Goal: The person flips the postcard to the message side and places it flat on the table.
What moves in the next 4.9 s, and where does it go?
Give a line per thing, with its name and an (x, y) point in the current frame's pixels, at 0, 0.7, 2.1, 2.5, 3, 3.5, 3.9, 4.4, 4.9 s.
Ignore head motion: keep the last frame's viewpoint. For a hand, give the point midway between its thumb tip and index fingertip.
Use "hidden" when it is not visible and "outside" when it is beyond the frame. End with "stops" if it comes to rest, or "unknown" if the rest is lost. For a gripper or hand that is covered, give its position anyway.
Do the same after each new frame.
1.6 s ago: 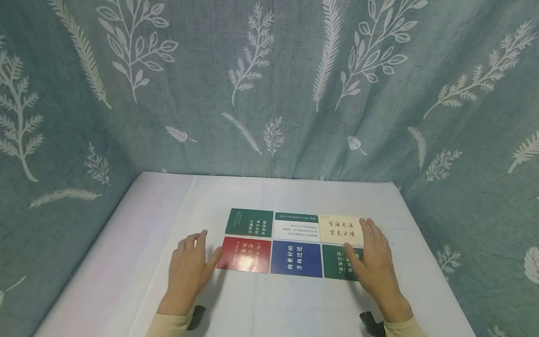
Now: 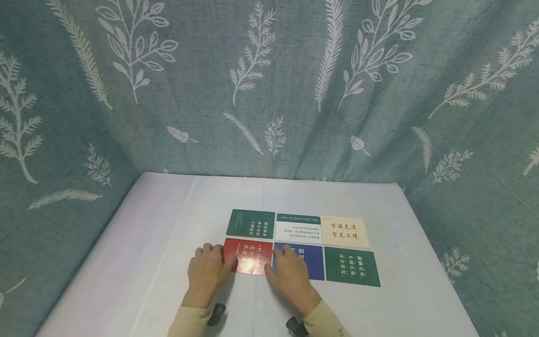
right hand: (264, 257) (263, 256) (268, 247) stops

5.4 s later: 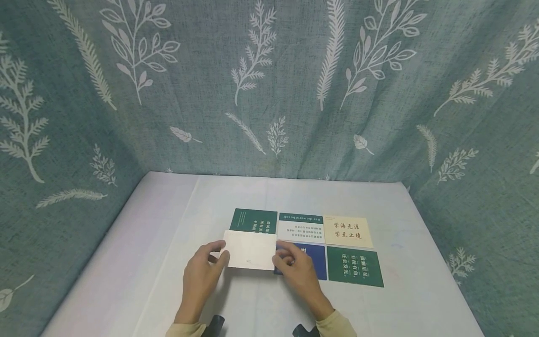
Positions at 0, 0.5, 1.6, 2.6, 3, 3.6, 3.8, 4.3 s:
left hand: (218, 246) (217, 243) (220, 250) (220, 250) (220, 250) (227, 247) (234, 249) (249, 252)
right hand: (269, 249) (268, 249) (264, 254) (264, 253) (265, 253) (279, 244) (287, 244) (303, 247)

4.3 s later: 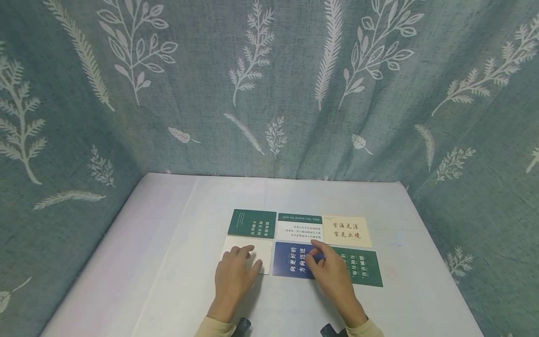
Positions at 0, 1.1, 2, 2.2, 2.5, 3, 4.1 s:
left hand: (248, 253) (271, 257) (271, 259) (271, 259) (271, 259) (271, 258) (269, 254)
right hand: (302, 247) (317, 260) (315, 260) (315, 259) (317, 258) (319, 257) (320, 260)

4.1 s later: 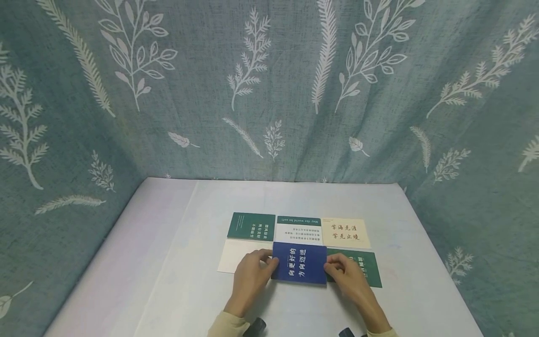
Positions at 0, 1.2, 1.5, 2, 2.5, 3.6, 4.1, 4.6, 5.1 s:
blue postcard with white back: (299, 263) (300, 258) (300, 258) (300, 252) (301, 259) stops
right hand: (318, 261) (319, 260) (318, 259) (321, 254) (321, 256) (319, 255) (324, 250) (325, 253) (320, 254)

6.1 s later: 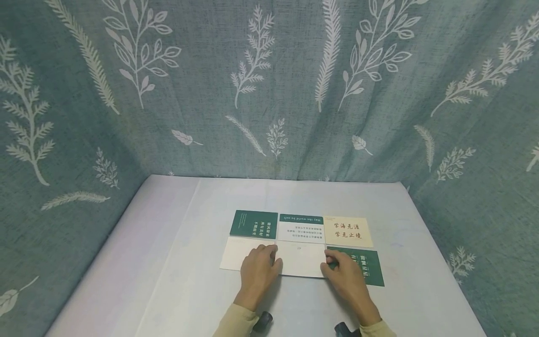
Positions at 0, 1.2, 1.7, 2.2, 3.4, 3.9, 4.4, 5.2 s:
left hand: (270, 253) (270, 252) (269, 252) (279, 251) (321, 261) stops
right hand: (317, 258) (317, 257) (319, 257) (335, 253) (373, 262) (371, 263) (370, 262) (375, 256)

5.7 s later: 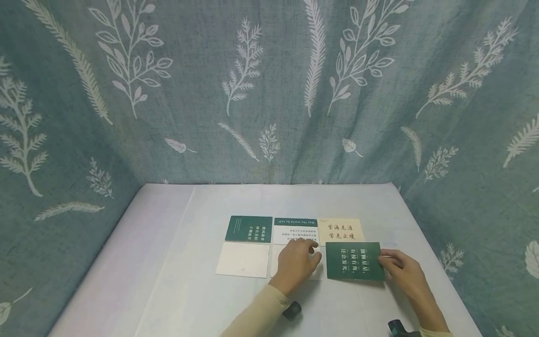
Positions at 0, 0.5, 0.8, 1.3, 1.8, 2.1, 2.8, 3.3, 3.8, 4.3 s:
green postcard with white back: (355, 261) (349, 257) (347, 257) (344, 257) (345, 257) (346, 256) (345, 254) (345, 254) (346, 256) (345, 259)
right hand: (371, 252) (366, 250) (364, 252) (362, 253) (361, 252) (362, 252) (361, 254) (359, 255) (367, 260) (361, 256)

